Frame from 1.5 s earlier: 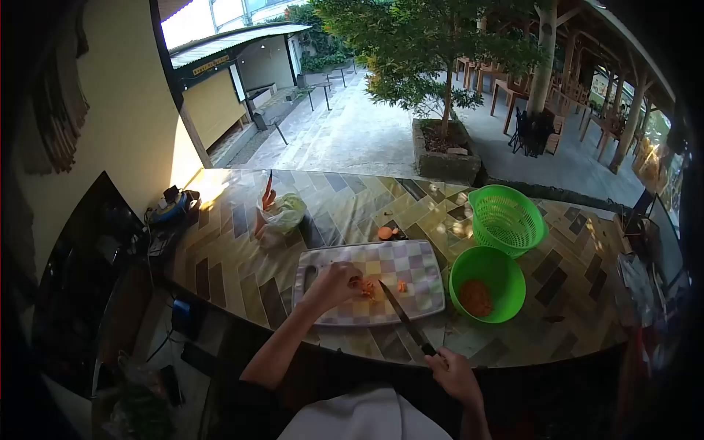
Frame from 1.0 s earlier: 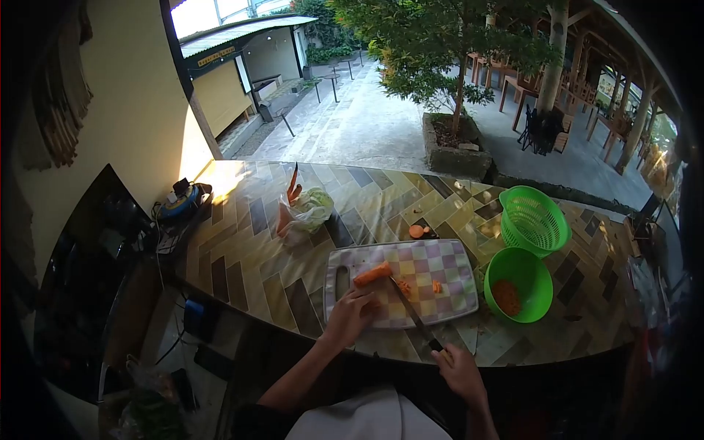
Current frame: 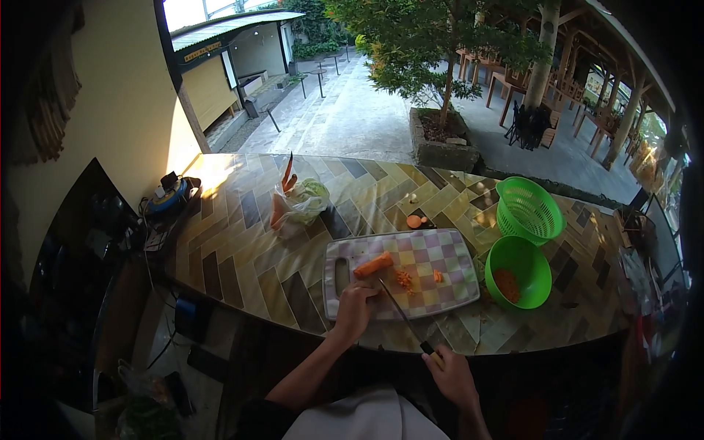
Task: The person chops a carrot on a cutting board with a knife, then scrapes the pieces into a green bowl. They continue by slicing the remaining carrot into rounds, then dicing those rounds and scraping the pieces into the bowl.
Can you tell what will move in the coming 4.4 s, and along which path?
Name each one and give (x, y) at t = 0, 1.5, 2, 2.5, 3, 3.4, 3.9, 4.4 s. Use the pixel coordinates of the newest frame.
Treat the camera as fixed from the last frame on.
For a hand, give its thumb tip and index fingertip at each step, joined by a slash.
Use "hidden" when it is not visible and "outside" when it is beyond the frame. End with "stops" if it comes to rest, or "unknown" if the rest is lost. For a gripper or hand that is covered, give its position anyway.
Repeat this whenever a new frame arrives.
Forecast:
kitchen knife: (410, 326) (406, 318) (406, 327) (405, 321) (401, 323) (402, 327) (401, 323) (396, 324)
right hand: (423, 356)/(435, 360) (417, 350)/(429, 351) (419, 358)/(431, 358) (418, 352)/(429, 354) (413, 353)/(425, 353) (417, 358)/(429, 357) (415, 351)/(427, 352) (409, 354)/(421, 354)

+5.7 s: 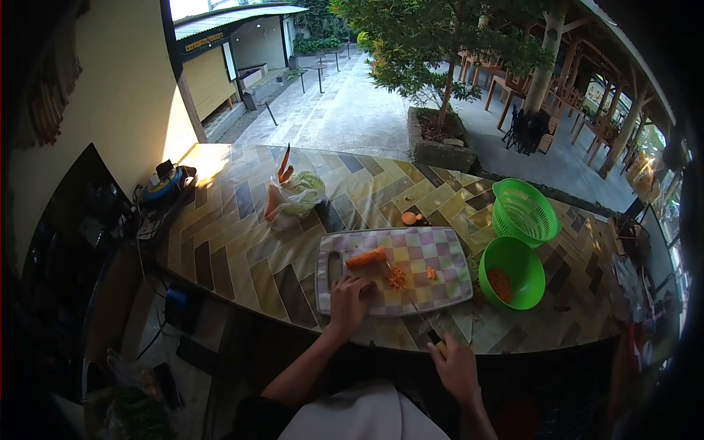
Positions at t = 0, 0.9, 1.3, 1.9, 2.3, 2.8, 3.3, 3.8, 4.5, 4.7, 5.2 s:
kitchen knife: (419, 313) (451, 314) (466, 325) (455, 324) (404, 319) (408, 313) (399, 317) (418, 312) (404, 317) stops
bunch of carrot strips: (431, 274) (431, 274) (430, 274) (418, 269) (356, 282) (359, 290) (356, 288) (371, 289) (371, 288) (366, 289) (365, 290)
left hand: (369, 290)/(371, 283) (427, 269)/(432, 256) (422, 279)/(431, 276) (416, 272)/(420, 268) (361, 288)/(361, 283) (362, 295)/(362, 288) (359, 294)/(359, 287) (370, 291)/(374, 279) (364, 293)/(370, 283) stops
right hand: (430, 346)/(442, 349) (455, 351)/(468, 349) (466, 356)/(476, 357) (457, 356)/(469, 355) (420, 351)/(428, 352) (422, 341)/(430, 341) (416, 341)/(421, 344) (433, 344)/(438, 347) (420, 350)/(429, 344) (419, 353)/(425, 347) (417, 354)/(424, 349)

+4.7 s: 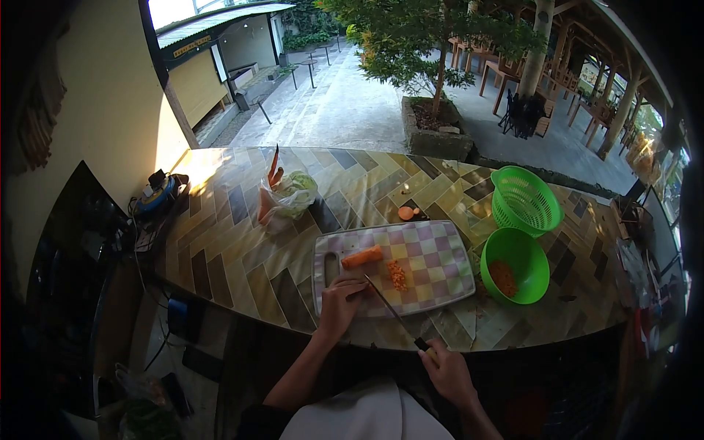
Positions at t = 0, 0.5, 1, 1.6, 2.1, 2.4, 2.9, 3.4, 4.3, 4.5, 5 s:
kitchen knife: (403, 322) (401, 323) (402, 323) (400, 325) (399, 315) (397, 320) (393, 312) (395, 319) (396, 318) (392, 319) (392, 312)
right hand: (421, 354)/(428, 347) (418, 355)/(426, 349) (416, 356)/(424, 351) (412, 357)/(422, 356) (414, 344)/(424, 345) (412, 351)/(423, 351) (404, 340)/(415, 341) (408, 350)/(419, 351) (411, 348)/(420, 346) (406, 350)/(418, 347) (404, 341)/(415, 340)

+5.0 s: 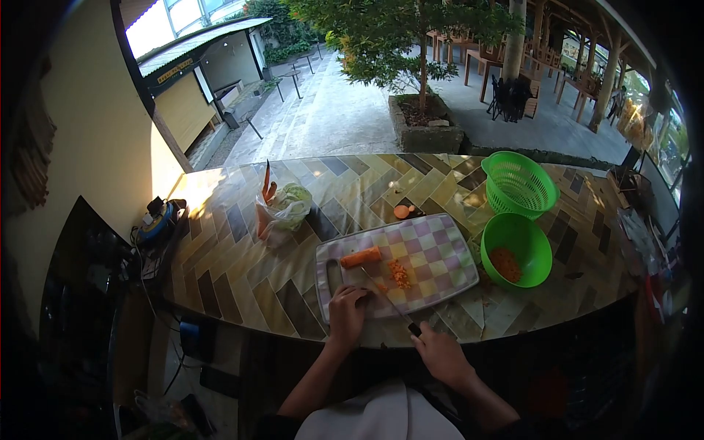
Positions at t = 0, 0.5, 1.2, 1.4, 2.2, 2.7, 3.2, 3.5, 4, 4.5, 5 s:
kitchen knife: (397, 310) (397, 318) (415, 309) (425, 310) (433, 313) (440, 310) (426, 299) (421, 294) (435, 289) stops
large carrot piece: (361, 257) (361, 257) (361, 257) (361, 257) (361, 257) (365, 256) (357, 273) (358, 278) (368, 272) stops
pile of diced carrot: (399, 274) (399, 274) (399, 274) (399, 274) (399, 274) (399, 274) (403, 264) (410, 265) stops
left hand: (363, 299)/(366, 291) (360, 295)/(363, 287) (370, 291)/(370, 286) (383, 281)/(384, 273) (404, 274)/(395, 254) (380, 259)/(377, 245) (359, 279)/(357, 263) (362, 286)/(358, 269) (374, 278)/(370, 259) (408, 277)/(412, 255) (408, 271)/(416, 259)
right hand: (412, 338)/(423, 336) (414, 344)/(423, 341) (430, 338)/(441, 335) (437, 341)/(449, 334) (453, 347)/(463, 337) (457, 346)/(463, 354) (437, 326)/(445, 337) (433, 321)/(442, 329) (445, 317)/(450, 330) (447, 308)/(450, 324) (446, 308)/(448, 327)

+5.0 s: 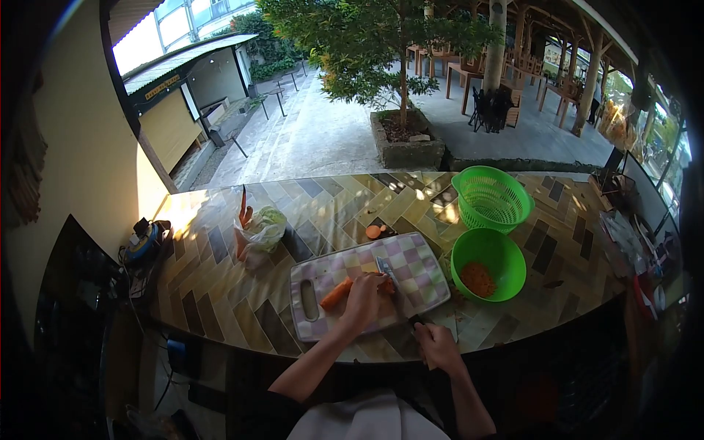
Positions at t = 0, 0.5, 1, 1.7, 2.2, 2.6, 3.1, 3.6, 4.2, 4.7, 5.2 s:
kitchen knife: (405, 306) (428, 296) (500, 285) (508, 286) (478, 297) (412, 314) (403, 317) (483, 291) (502, 289) (446, 301) (412, 311)
pile of diced carrot: (386, 286) (407, 274) (379, 285) (379, 285) (379, 285) (379, 285) (376, 285) stops
left hand: (379, 289)/(387, 278) (403, 278)/(407, 265) (473, 264)/(484, 247) (491, 266)/(493, 259) (432, 274)/(429, 257) (373, 308)/(371, 282) (379, 293)/(381, 282) (464, 258)/(469, 244) (480, 280)/(491, 268) (397, 265)/(396, 255) (360, 283)/(369, 276)
right hand: (415, 325)/(419, 343) (440, 316)/(439, 339) (503, 314)/(509, 330) (511, 312)/(517, 332) (486, 328)/(481, 347) (425, 336)/(428, 335) (414, 338)/(415, 338) (492, 318)/(488, 321) (505, 319)/(511, 320) (461, 326)/(461, 329) (432, 331)/(436, 330)

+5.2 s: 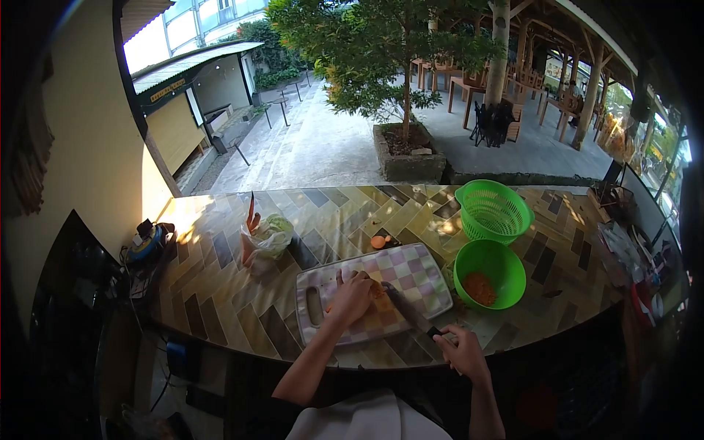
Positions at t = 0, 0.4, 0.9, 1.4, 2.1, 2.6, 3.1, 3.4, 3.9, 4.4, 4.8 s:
kitchen knife: (417, 318) (418, 313) (413, 321) (408, 326) (454, 314) (499, 297) (502, 296) (484, 302) (414, 332) (405, 337) (406, 336)
pile of diced carrot: (376, 290) (379, 294) (378, 295) (379, 298) (431, 280) (482, 283) (480, 289) stops
left hand: (366, 291)/(374, 285) (364, 298)/(371, 292) (366, 305)/(372, 297) (374, 302)/(379, 299) (428, 277)/(432, 275) (478, 263)/(487, 245) (475, 282)/(471, 280) (442, 276)/(442, 265) (374, 311)/(372, 300) stops
right hand: (436, 337)/(439, 336) (435, 332)/(439, 328) (432, 342)/(434, 340) (421, 350)/(424, 349) (466, 337)/(462, 341) (508, 329)/(514, 327) (508, 325)/(511, 326) (491, 328)/(492, 329) (430, 354)/(433, 351) (419, 357)/(422, 353) (421, 357)/(427, 352)

